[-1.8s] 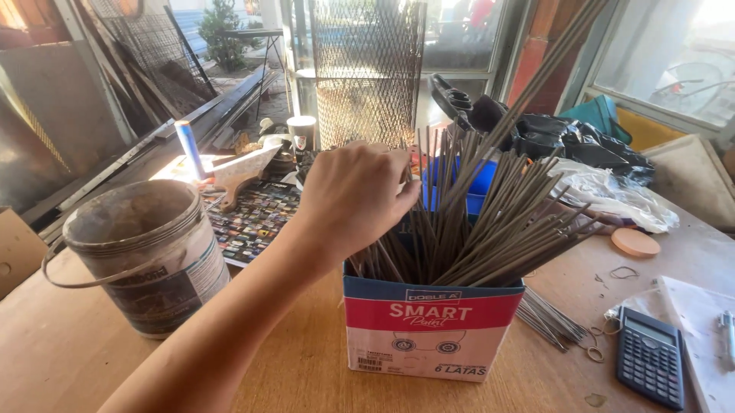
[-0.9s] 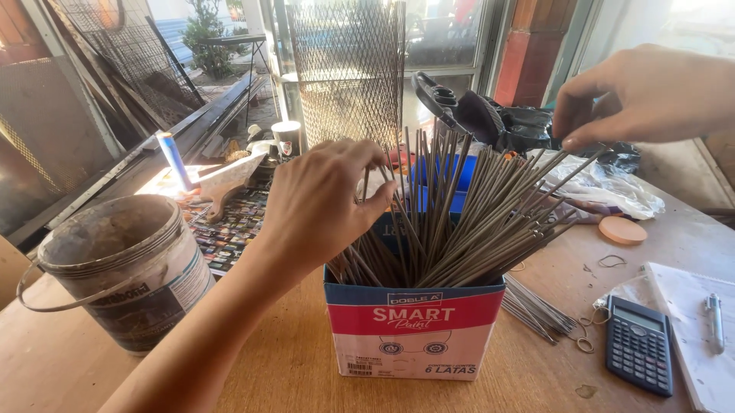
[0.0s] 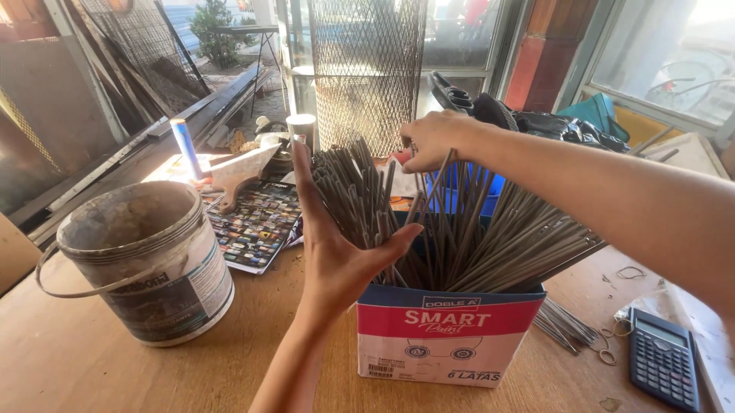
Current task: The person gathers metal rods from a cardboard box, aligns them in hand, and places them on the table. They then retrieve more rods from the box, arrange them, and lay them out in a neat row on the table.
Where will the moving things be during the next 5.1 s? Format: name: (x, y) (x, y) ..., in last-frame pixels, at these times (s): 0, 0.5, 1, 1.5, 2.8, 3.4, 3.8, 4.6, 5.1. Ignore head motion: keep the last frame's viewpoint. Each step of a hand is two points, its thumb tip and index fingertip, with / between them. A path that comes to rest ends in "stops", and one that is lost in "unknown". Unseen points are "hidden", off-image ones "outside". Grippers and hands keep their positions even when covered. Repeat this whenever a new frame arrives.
large bundle of metal rods: (442, 229) (448, 229) (445, 226) (441, 224) (439, 221) (453, 212) (458, 209) (497, 221) (472, 221)
left hand: (414, 227)/(291, 144) (398, 218)/(297, 169) (404, 220)/(308, 164) (398, 216)/(307, 166) (402, 233)/(343, 161) (381, 233)/(351, 184) (443, 242)/(411, 171) (479, 245)/(457, 142) (445, 225)/(422, 144)
right hand: (401, 173)/(408, 150) (445, 153)/(456, 147) (442, 157)/(461, 151) (449, 101)/(486, 127) unknown

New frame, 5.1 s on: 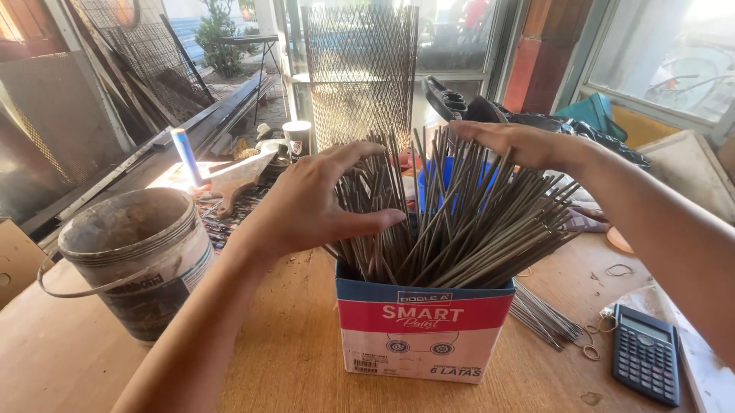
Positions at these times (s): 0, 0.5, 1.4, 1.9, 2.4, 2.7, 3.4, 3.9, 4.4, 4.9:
large bundle of metal rods: (434, 220) (434, 223) (426, 230) (417, 233) (414, 228) (424, 225) (428, 209) (422, 213) (425, 205) (425, 204)
left hand: (401, 223)/(385, 149) (386, 229)/(371, 192) (373, 233)/(328, 178) (343, 244)/(321, 174) (342, 273)/(309, 195) (344, 296)/(329, 210) (399, 265)/(393, 183) (415, 268)/(380, 161) (420, 248)/(388, 169) (422, 231)/(416, 168)
right hand: (473, 138)/(448, 124) (433, 60)/(433, 69) (424, 139)/(431, 96) (449, 216)/(446, 208) (422, 203)/(407, 132) (575, 272)/(572, 188) (469, 271)/(450, 232) (438, 258)/(432, 226) (437, 255)/(432, 235) (427, 245)/(415, 190)

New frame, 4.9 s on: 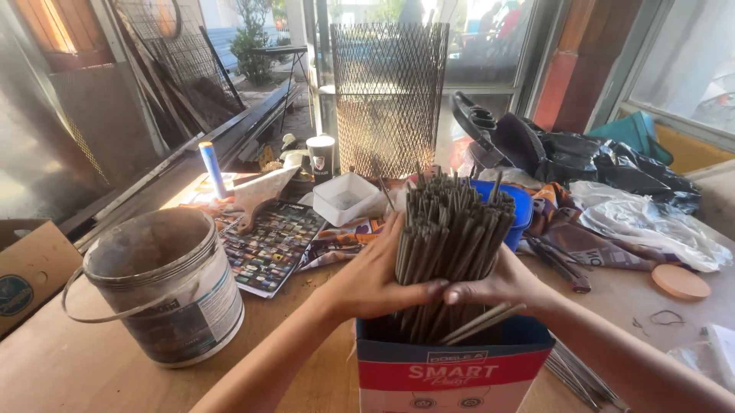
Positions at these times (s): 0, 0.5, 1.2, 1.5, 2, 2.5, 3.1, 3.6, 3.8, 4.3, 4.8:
large bundle of metal rods: (448, 255) (458, 244) (461, 242) (467, 243) (468, 238) (451, 238) (429, 239) (433, 241) (431, 244) (422, 245) (447, 242)
left hand: (444, 291)/(440, 216) (477, 320)/(397, 199) (479, 319)/(436, 230) (477, 304)/(444, 247) (483, 312)/(454, 217) (458, 277)/(435, 199) (428, 261)/(408, 205) (439, 251)/(430, 210) (441, 255)/(443, 215) (430, 241)/(419, 216) (426, 227)/(408, 204)
right hand: (449, 300)/(437, 235) (460, 269)/(459, 236) (450, 290)/(446, 249) (444, 288)/(456, 241) (452, 277)/(477, 210) (430, 276)/(457, 184) (432, 233)/(451, 181) (450, 223)/(474, 150) (407, 217)/(405, 140) (414, 224)/(400, 154) (481, 198)/(494, 141)

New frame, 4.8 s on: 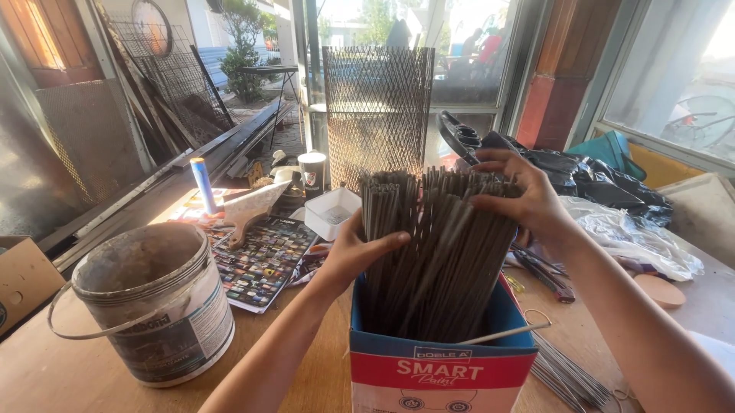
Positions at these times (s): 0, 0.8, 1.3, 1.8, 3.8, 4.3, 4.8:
Smart Paint cardboard box: (440, 367) (440, 367) (440, 367) (428, 368) (352, 276) stops
large bundle of metal rods: (434, 252) (438, 264) (439, 268) (424, 267) (345, 195) stops
left hand: (414, 238)/(396, 217) (323, 295)/(332, 221) (324, 377)/(328, 281) outside/(362, 344) (310, 332)/(279, 306) (312, 334)/(281, 305) (315, 331)/(280, 302)
right hand: (465, 210)/(475, 157) (544, 216)/(524, 192) (581, 275)/(563, 256) outside/(473, 409) unknown

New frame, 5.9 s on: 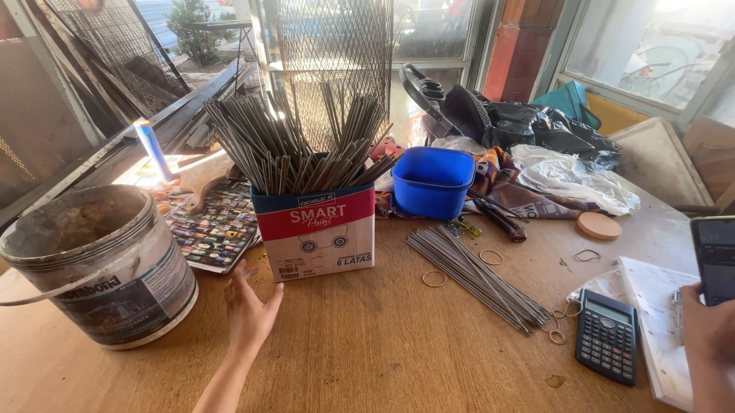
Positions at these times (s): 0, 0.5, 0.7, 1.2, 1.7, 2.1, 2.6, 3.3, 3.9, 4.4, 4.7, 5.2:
small bundle of thin metal rods: (477, 276) (477, 276) (477, 276) (477, 276) (477, 276) (477, 276) (477, 276) (468, 273) (468, 274) (473, 286) (469, 289) (413, 311)
smartphone: (715, 259) (706, 298) (701, 300) (665, 297) stops
rubber band: (434, 279) (434, 279) (434, 279) (434, 279) (430, 271) (515, 245) (526, 253) (531, 265) stops
left hand: (283, 285)/(246, 260) (282, 285)/(244, 260) (283, 285)/(246, 260) (286, 284)/(251, 260) (290, 287)/(259, 261) (291, 287)/(262, 263) (292, 287)/(265, 259) (295, 291)/(270, 261) (296, 292)/(272, 262) (299, 294)/(275, 264) (305, 298)/(284, 265) (331, 253)/(373, 239)
right hand: (691, 278)/(731, 292) (693, 293)/(702, 314) (686, 303)/(680, 326) (523, 267)/(517, 259) (440, 278)/(438, 271) (508, 251)/(516, 252) (518, 250)/(528, 252) (470, 285)/(490, 281) (464, 286)/(484, 259) (463, 288)/(483, 281) (458, 294)/(470, 263) (402, 320)/(413, 283)

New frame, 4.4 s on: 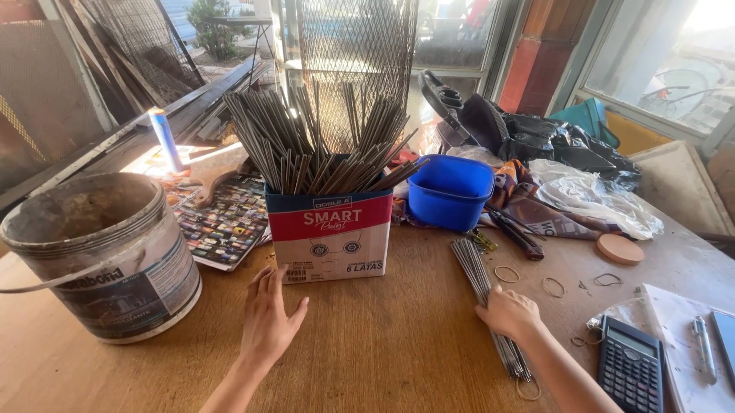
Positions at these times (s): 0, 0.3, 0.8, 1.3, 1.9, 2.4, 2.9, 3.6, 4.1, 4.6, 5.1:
small bundle of thin metal rods: (489, 304) (485, 307) (426, 326) (398, 333) (383, 341) (382, 334) (386, 337) stops
rubber band: (528, 389) (528, 389) (528, 389) (528, 389) (528, 389) outside (487, 345) (546, 298) stops
left hand: (309, 300)/(286, 267) (315, 304)/(296, 269) (343, 259)/(388, 248) (363, 243)/(396, 223) (386, 325)/(382, 285) (414, 375)/(434, 350) (425, 384)/(437, 360) (418, 361)/(410, 320) (409, 351)/(403, 320) (417, 376)/(405, 319) (428, 375)/(417, 323)
right hand: (477, 305)/(497, 298) (472, 310)/(485, 279) (413, 334)/(425, 295) (381, 341)/(402, 302) (420, 409)/(427, 385) outside/(428, 410) (488, 355)/(495, 354) (421, 329)/(415, 317) (414, 332)/(406, 319) (410, 331)/(406, 317) (425, 324)/(426, 314)

